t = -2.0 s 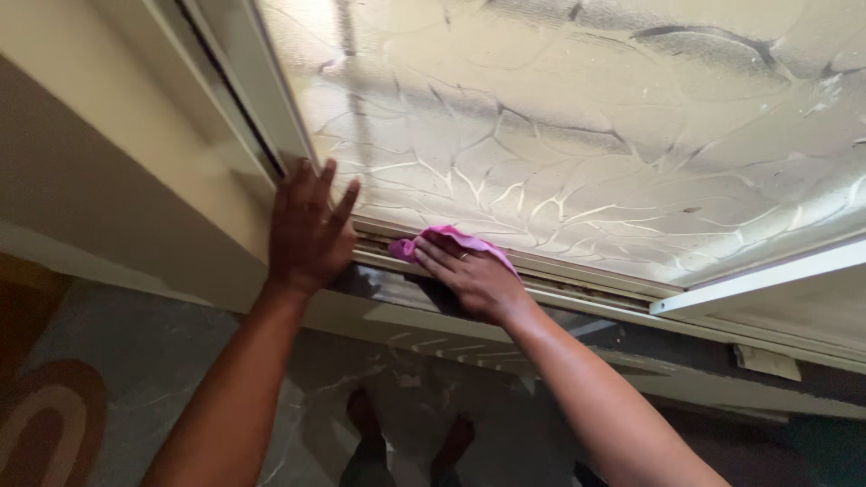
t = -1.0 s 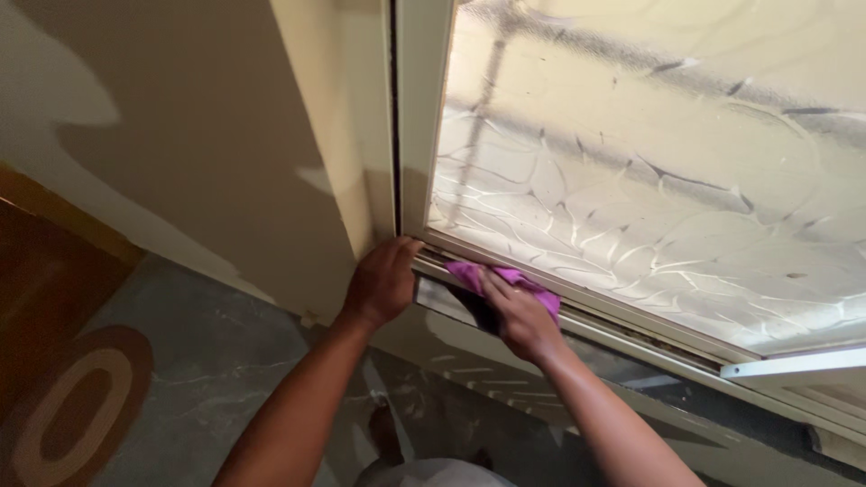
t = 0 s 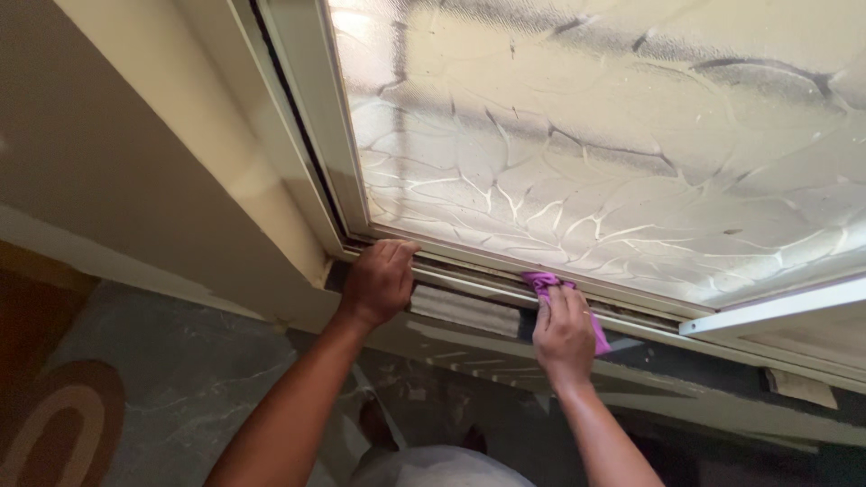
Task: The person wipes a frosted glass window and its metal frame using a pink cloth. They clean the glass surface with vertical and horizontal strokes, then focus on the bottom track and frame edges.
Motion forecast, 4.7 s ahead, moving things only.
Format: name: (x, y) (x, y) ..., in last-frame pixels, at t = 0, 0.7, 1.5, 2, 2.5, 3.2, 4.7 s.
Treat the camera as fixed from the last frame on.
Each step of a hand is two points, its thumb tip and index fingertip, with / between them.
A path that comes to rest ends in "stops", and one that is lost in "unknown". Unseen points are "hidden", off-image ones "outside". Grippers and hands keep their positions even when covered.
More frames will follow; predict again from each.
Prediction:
pink cloth: (563, 298) (475, 280) (506, 289) (666, 325) (525, 301) (577, 312) (595, 319)
left hand: (408, 262)/(414, 247) (406, 255)/(413, 241) (401, 262)/(408, 248) (417, 267)/(424, 253) (407, 266)/(414, 255) (392, 268)/(400, 253) (498, 286)/(481, 282)
right hand: (545, 302)/(551, 287) (495, 292)/(490, 272) (485, 289)/(475, 275) (655, 325)/(651, 316) (540, 280)/(535, 275) (566, 296)/(560, 297) (618, 283)/(614, 281)

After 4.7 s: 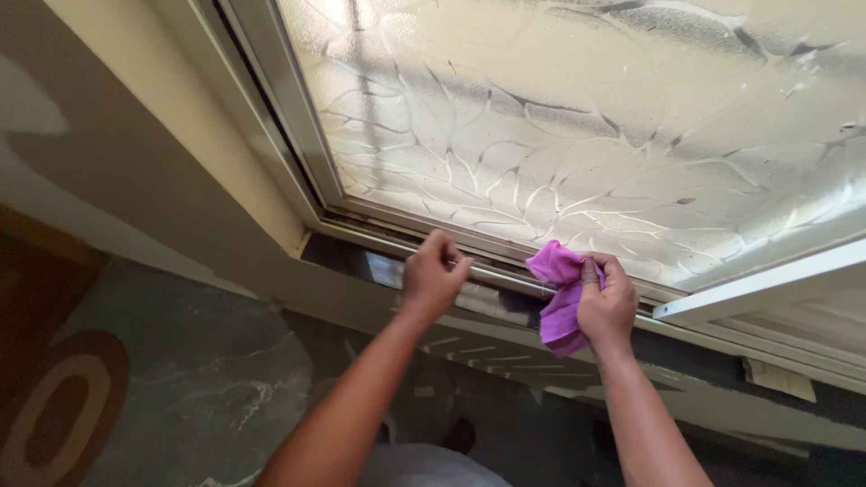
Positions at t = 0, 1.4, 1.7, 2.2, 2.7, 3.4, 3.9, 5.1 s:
pink cloth: (563, 298) (548, 329) (638, 317) (548, 280) (411, 219) (571, 275) (419, 239) (435, 293)
left hand: (467, 261)/(450, 257) (334, 300)/(333, 298) (371, 277)/(368, 273) (389, 239)/(374, 232) (380, 239)/(367, 219) (388, 240)/(358, 224) (379, 239)/(358, 220) (435, 258)/(438, 262)
right hand: (586, 262)/(584, 259) (601, 307)/(604, 305) (677, 303)/(688, 302) (512, 273)/(521, 245) (420, 253)/(388, 224) (586, 299)/(561, 269) (444, 241)/(432, 216) (456, 334)/(468, 251)

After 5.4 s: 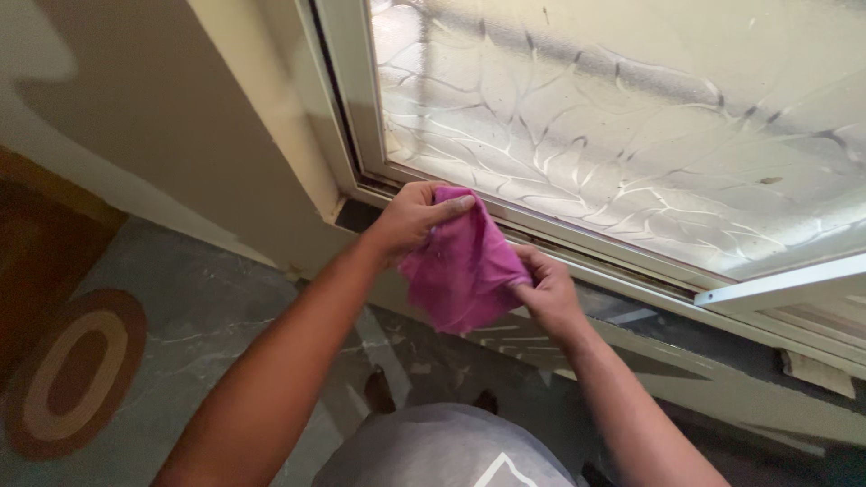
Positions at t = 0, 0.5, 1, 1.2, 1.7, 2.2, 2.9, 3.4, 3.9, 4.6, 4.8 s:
pink cloth: (463, 264) (498, 261) (518, 238) (523, 258) (522, 259) (516, 262) (565, 233) (530, 287) (567, 277) (638, 266) (648, 264)
left hand: (467, 201)/(475, 206) (470, 227)/(474, 206) (456, 204)/(482, 203) (453, 190)/(482, 201) (478, 272)/(466, 174) (467, 270)/(441, 166) (472, 236)/(455, 150) (487, 241)/(447, 161) (495, 228)/(507, 207) (584, 240)/(575, 226) (592, 234)/(583, 232)
right hand: (505, 277)/(500, 244) (586, 222)/(530, 222) (587, 223)/(565, 226) (591, 212)/(568, 216) (577, 278)/(590, 208) (565, 290)/(566, 237) (621, 269)/(670, 199) (590, 359)/(559, 331) (657, 279)/(659, 244) (710, 271)/(716, 264) (707, 268)/(721, 258)

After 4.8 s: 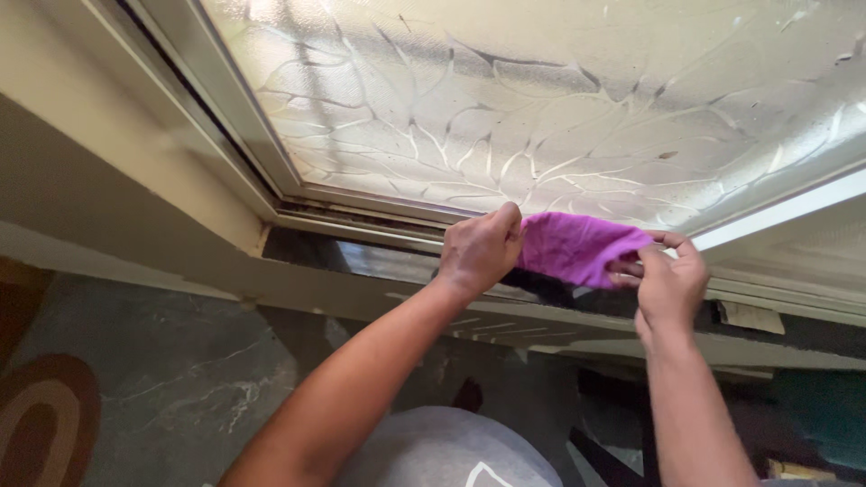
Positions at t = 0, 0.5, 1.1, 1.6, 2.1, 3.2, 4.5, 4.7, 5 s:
pink cloth: (579, 249) (571, 244) (558, 240) (553, 247) (615, 246) (491, 234) hidden hidden (625, 368)
left hand: (521, 229)/(512, 228) (518, 221)/(513, 222) (504, 223)/(488, 221) (311, 222)/(290, 228) (335, 217)/(315, 222) (351, 226)/(332, 224) stops
right hand: (635, 243)/(646, 231) (562, 277)/(566, 234) (552, 253)/(540, 235) (494, 236)/(487, 225) (599, 254)/(585, 238) (469, 258)/(458, 250) (604, 464)/(606, 456) (608, 450)/(610, 442) (655, 380)/(663, 370)

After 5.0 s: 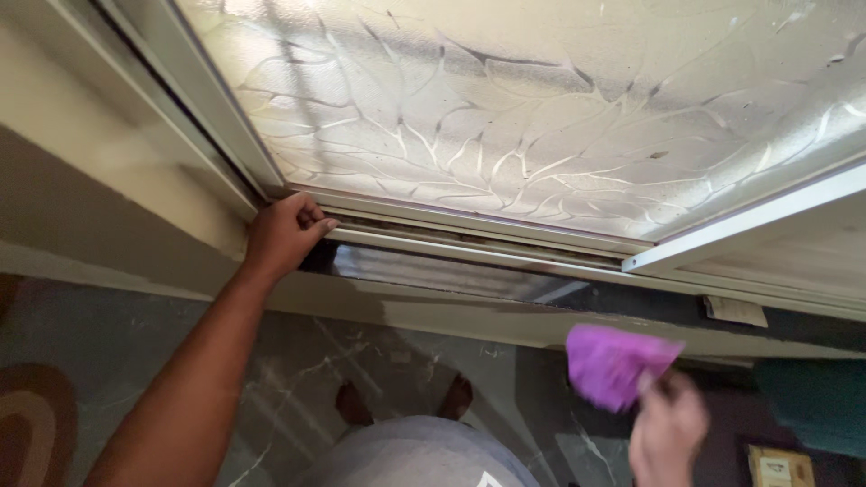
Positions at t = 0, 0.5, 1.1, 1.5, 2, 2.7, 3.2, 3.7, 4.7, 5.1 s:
pink cloth: (616, 363) (564, 229) (544, 226) (474, 212) (540, 228) (495, 216) (591, 234) (511, 218) (475, 217) (525, 224)
left hand: (336, 225)/(315, 224) (365, 250)/(347, 247) (352, 252)/(335, 254) (332, 232)/(314, 233) (330, 211)/(309, 211) (343, 215)/(322, 213) (344, 212)/(325, 213) (348, 213)/(328, 212) (347, 190)/(323, 204) (348, 190)/(326, 204)
right hand: (645, 374)/(653, 364) (535, 237)/(531, 227) (510, 232)/(497, 224) (443, 224)/(431, 219) (523, 237)/(510, 230) (465, 228)/(457, 218) (567, 243)/(559, 232) (481, 230)/(473, 218) (453, 233)/(442, 218) (504, 233)/(499, 220)

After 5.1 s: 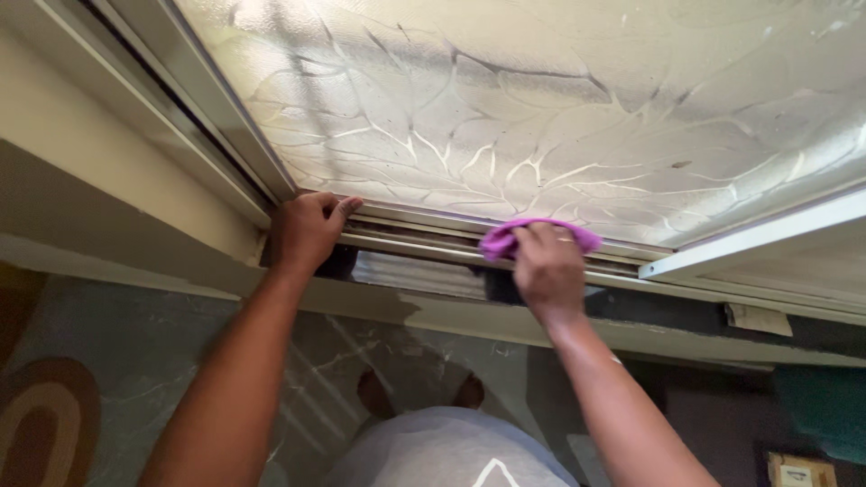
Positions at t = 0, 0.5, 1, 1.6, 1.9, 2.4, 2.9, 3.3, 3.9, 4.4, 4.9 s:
pink cloth: (539, 234) (457, 224) (450, 220) (433, 217) (457, 222) (466, 222) (415, 211) (376, 208) (428, 219) (352, 203) (338, 191)
left hand: (359, 198)/(338, 211) (358, 200)/(342, 209) (358, 199)/(341, 208) (348, 212)/(331, 219) (347, 217)/(330, 222) (317, 192)/(323, 208) (301, 185)/(318, 217) (301, 184)/(317, 215) (303, 184)/(320, 215) (301, 185)/(313, 214) (299, 188)/(308, 205)
right hand: (518, 243)/(512, 230) (427, 231)/(418, 215) (437, 244)/(424, 224) (422, 230)/(417, 229) (453, 234)/(446, 234) (460, 237)/(445, 225) (402, 230)/(389, 214) (377, 225)/(363, 213) (429, 231)/(412, 220) (350, 220)/(336, 205) (313, 215)/(307, 207)

